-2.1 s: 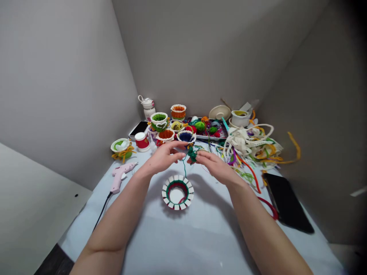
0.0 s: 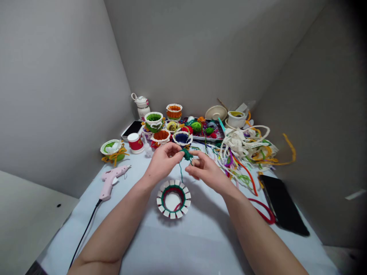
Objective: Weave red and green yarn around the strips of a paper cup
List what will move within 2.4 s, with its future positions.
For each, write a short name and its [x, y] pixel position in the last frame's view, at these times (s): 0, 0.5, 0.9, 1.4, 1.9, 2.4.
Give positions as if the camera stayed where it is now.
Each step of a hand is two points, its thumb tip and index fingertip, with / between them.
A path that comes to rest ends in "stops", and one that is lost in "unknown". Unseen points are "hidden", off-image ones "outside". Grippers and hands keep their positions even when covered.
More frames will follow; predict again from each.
dark green yarn bundle: [187, 154] [162, 140] [183, 148] [176, 146] [169, 140] [182, 150]
left hand: [185, 153]/[182, 153] [158, 140]/[155, 138] [178, 153]/[174, 149] [172, 150]/[168, 146] [162, 144]/[163, 142] [173, 150]/[176, 150]
right hand: [185, 167]/[186, 157] [267, 134]/[269, 143] [194, 165]/[197, 145] [244, 137]/[244, 145] [304, 138]/[297, 146] [203, 162]/[205, 147]

